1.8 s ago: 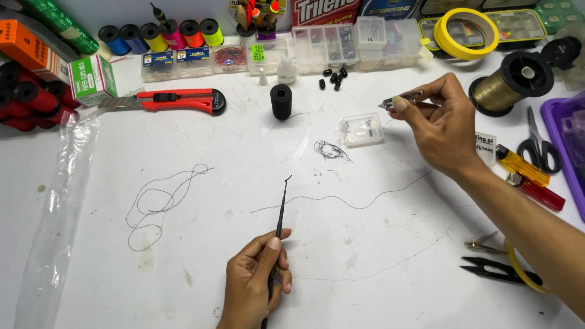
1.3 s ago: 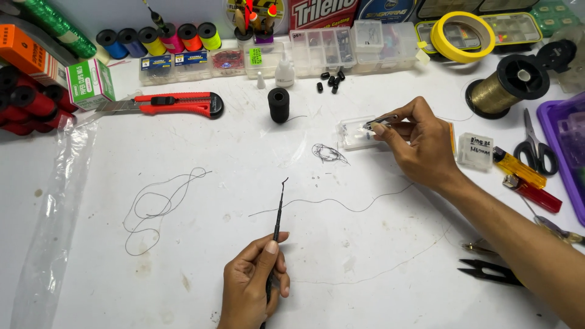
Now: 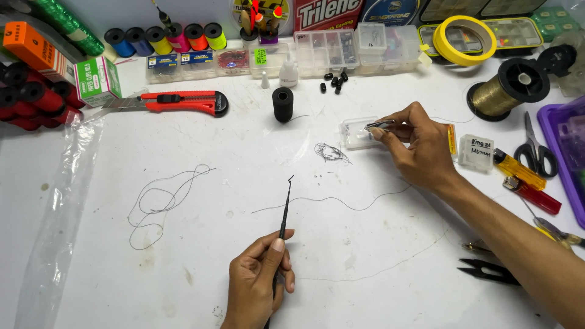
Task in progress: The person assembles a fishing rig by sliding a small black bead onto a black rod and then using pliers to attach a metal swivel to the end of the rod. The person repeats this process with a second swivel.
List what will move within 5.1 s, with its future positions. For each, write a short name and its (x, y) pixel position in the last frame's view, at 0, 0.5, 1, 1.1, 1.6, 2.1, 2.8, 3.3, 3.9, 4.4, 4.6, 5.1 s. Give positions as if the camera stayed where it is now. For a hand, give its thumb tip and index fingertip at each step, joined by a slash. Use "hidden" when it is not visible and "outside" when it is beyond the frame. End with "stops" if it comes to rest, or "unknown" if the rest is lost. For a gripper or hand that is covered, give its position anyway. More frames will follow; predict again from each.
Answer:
thin black rod with bent tip: (282, 236) (314, 267) (364, 326) (366, 328) (371, 326) (369, 323) (370, 321) stops
silver nail clipper: (383, 124) (411, 204) outside outside outside outside outside outside outside outside stops
left hand: (280, 243)/(295, 233) (312, 279)/(328, 255) outside/(372, 301) outside/(377, 301) outside/(378, 301) outside/(377, 303) outside/(379, 311) outside/(380, 312) outside/(380, 311) outside/(379, 316) outside/(380, 323) (373, 328)/(380, 325)
right hand: (376, 133)/(391, 126) (410, 220)/(437, 211) outside outside outside outside outside outside outside outside outside outside

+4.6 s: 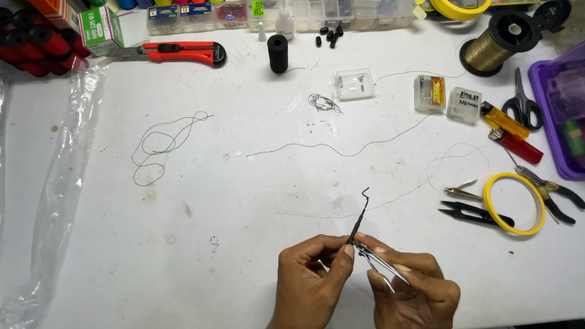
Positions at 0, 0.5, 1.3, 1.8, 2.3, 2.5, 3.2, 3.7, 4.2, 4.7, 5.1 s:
left hand: (350, 248)/(359, 246) (352, 246)/(359, 246) (349, 246)/(358, 252) (349, 246)/(357, 251) (347, 246)/(354, 253) (346, 246)/(354, 253) (347, 247)/(355, 249) (346, 246)/(356, 251) (346, 246)/(353, 252) (344, 245)/(351, 252) (343, 245)/(352, 256)
right hand: (373, 277)/(404, 273) (373, 277)/(400, 268) (368, 274)/(381, 260) (367, 276)/(391, 265) (369, 276)/(399, 269) (372, 273)/(397, 265) (369, 271)/(397, 268) (368, 274)/(395, 268) (368, 273)/(395, 267) (372, 275)/(401, 262) (379, 273)/(413, 263)

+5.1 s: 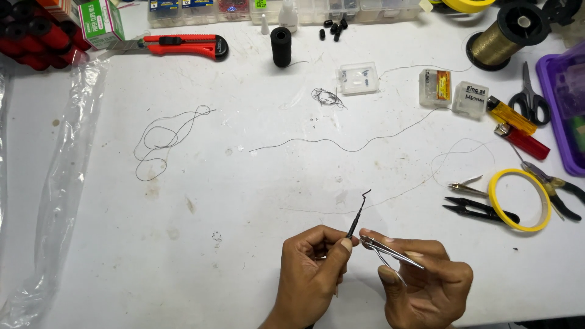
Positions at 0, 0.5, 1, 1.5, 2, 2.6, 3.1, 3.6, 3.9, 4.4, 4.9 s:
silver nail clipper: (391, 252) (391, 252) (383, 252) (381, 252) (380, 253) (380, 253) (382, 252) (381, 252) (393, 249) (392, 246) (400, 243)
right hand: (384, 268)/(418, 258) (382, 267)/(417, 257) (375, 268)/(406, 257) (373, 267)/(403, 257) (375, 268)/(402, 259) (375, 267)/(403, 259) (374, 266)/(404, 257) (374, 267)/(404, 256) (383, 268)/(420, 253) (383, 266)/(419, 251) (393, 262)/(426, 247)

